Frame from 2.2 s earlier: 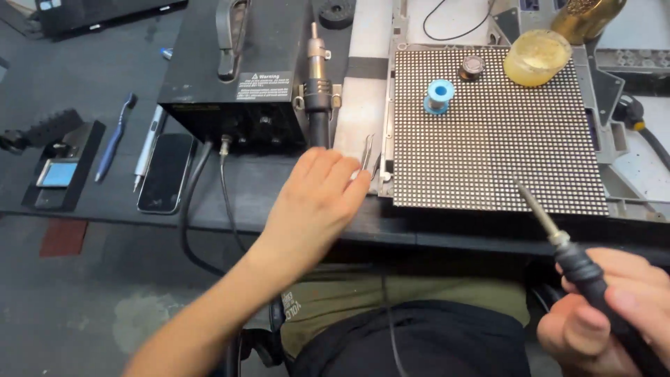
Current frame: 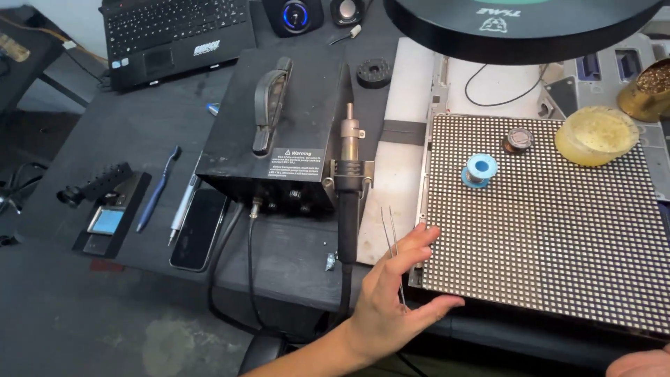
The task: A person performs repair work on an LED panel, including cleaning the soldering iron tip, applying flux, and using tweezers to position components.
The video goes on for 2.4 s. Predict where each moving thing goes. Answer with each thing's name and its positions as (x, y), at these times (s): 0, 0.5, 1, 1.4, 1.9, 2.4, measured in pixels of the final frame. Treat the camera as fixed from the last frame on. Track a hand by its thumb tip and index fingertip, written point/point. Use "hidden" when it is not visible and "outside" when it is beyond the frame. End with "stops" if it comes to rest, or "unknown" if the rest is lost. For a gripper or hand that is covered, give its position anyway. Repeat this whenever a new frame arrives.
black-handled soldering iron: hidden hidden (623, 344) (568, 304) (536, 283) (546, 348)
curved silver tweezers: (394, 257) (403, 256) (369, 224) (378, 214) (398, 207) (401, 230)
left hand: (459, 302)/(430, 253) (459, 306)/(433, 259) (397, 227)/(425, 195) (413, 234)/(416, 216) (412, 238)/(406, 224) (415, 263)/(413, 246)

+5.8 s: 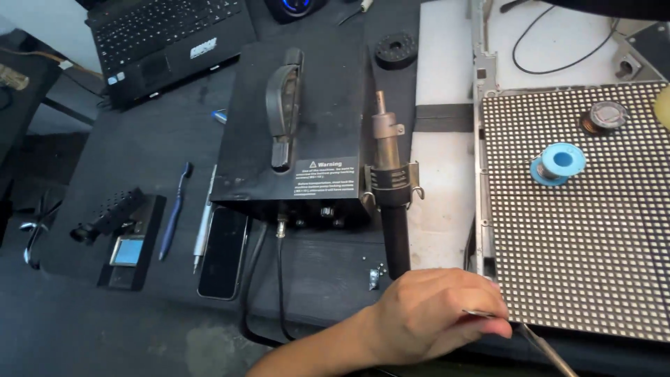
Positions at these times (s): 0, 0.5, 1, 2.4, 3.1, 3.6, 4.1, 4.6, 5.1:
left hand: (505, 331)/(497, 310) (512, 331)/(501, 309) (517, 320)/(511, 300) stops

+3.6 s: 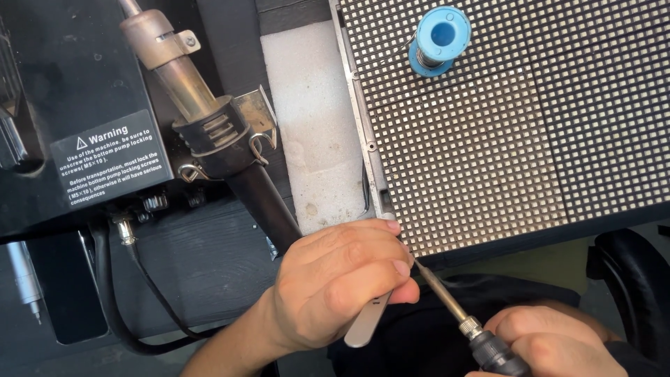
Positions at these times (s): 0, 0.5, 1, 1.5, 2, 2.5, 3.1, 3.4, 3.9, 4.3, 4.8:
right hand: outside/(487, 355) (464, 368)/(463, 376) (462, 361)/outside (467, 368)/outside (471, 368)/outside (479, 361)/outside (471, 374)/outside (476, 362)/outside (478, 374)/outside stops

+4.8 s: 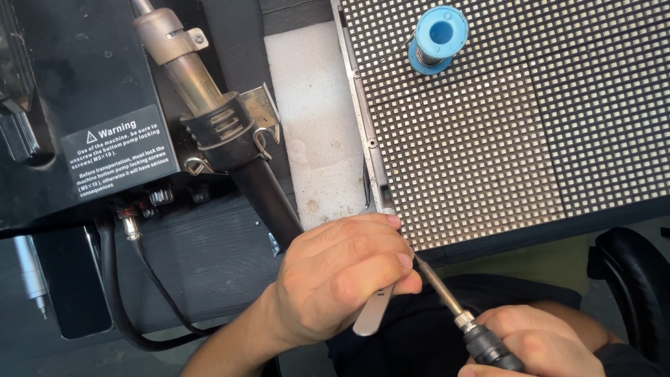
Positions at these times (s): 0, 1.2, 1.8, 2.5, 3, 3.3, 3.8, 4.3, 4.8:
black-handled soldering iron: (490, 350) (665, 298) outside hidden outside outside hidden outside outside
curved silver tweezers: (381, 293) (368, 273) (457, 142) (481, 109) stops
round brass tip cleaner: hidden hidden hidden outside hidden hidden hidden (379, 209) (345, 179)
left hand: (418, 283)/(402, 264) (444, 305)/(432, 285) (559, 239)/(658, 182) outside unknown
right hand: (473, 370)/(473, 373) outside unknown

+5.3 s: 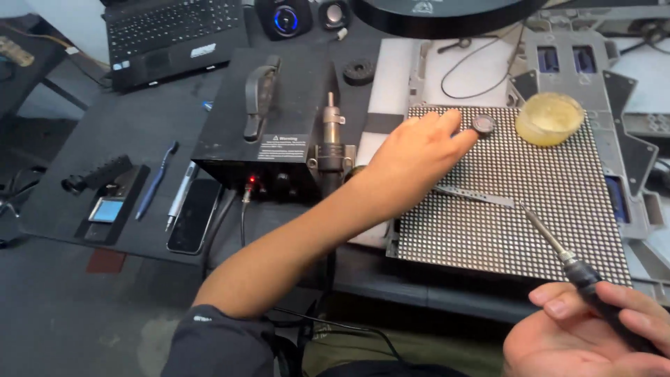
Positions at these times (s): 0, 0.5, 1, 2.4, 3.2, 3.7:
black-handled soldering iron: (588, 285) (537, 247) (508, 250) (509, 262) stops
blue solder wire spool: (410, 173) (367, 193) (384, 230) (394, 256) stops
left hand: (434, 149)/(450, 151) (392, 186)/(370, 160) (390, 204)/(366, 182) (389, 214)/(365, 201) stops
right hand: (656, 375)/(631, 313) (621, 301)/(585, 266) (571, 280)/(546, 261) (578, 288)/(533, 270) stops

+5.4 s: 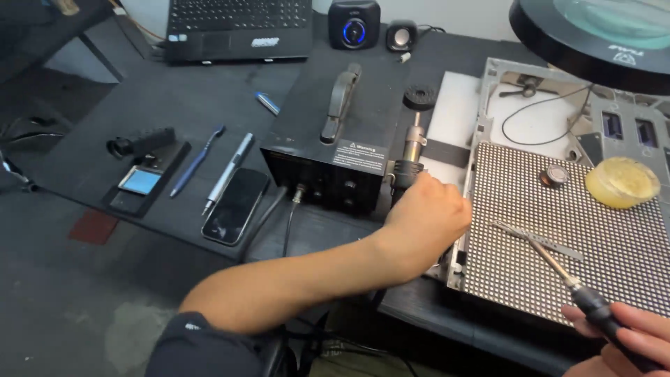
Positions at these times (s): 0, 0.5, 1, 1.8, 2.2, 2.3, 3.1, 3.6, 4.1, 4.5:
black-handled soldering iron: (597, 310) (615, 321) (569, 287) (382, 292) (327, 254) (324, 262) (328, 271) (396, 282) (531, 301) (547, 299)
round brass tip cleaner: hidden (447, 263) (387, 153) (317, 226) (313, 229) (313, 229) (315, 228) (315, 232) (334, 220) (334, 220)
blue solder wire spool: hidden hidden hidden (303, 225) (294, 207) (292, 208) (293, 211) (295, 212) (411, 220) (432, 231)
left hand: (436, 212)/(441, 223) (441, 222)/(451, 237) (366, 128)/(374, 120) (318, 233)/(302, 227) (319, 216)/(308, 214) (317, 217)/(306, 214) (319, 220)/(306, 219) (325, 218)/(311, 217) (428, 224)/(433, 209) (453, 229)/(451, 218)
right hand: (641, 349)/(626, 335) (668, 368)/(638, 327) outside/(605, 312) (410, 314)/(388, 303) (321, 258)/(311, 250) (319, 263)/(309, 256) (322, 271)/(310, 267) (419, 307)/(394, 291) (599, 347)/(560, 319) (616, 339)/(576, 308)

